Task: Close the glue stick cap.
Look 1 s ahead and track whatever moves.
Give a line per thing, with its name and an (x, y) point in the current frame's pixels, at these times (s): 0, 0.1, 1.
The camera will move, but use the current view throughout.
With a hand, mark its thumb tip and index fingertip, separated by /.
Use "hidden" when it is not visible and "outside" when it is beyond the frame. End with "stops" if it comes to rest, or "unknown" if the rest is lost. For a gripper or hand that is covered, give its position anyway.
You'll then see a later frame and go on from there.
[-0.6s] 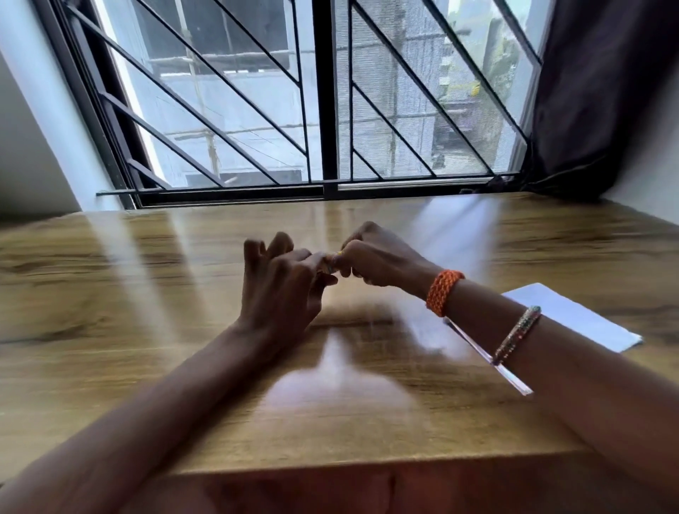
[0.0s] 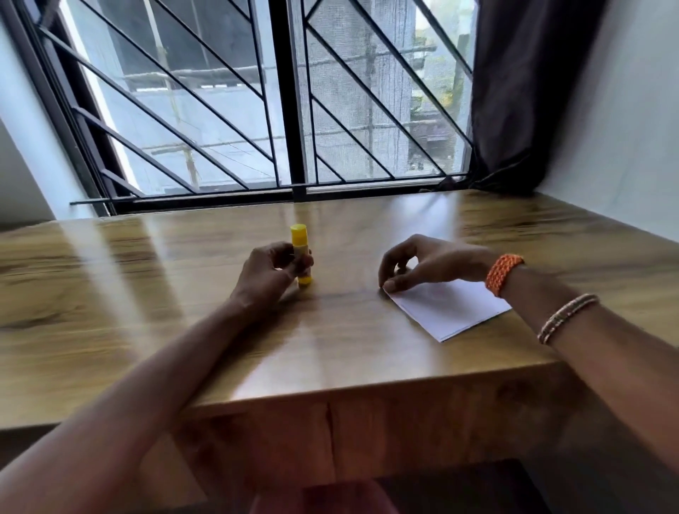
yellow glue stick: (301, 254) (301, 254) (300, 225)
white paper sheet: (450, 299) (448, 299) (360, 248)
left hand: (310, 259)/(314, 260) (309, 259)/(313, 259) (309, 242)/(307, 233)
right hand: (383, 291)/(383, 291) (381, 288)/(384, 287) (372, 213)/(368, 214)

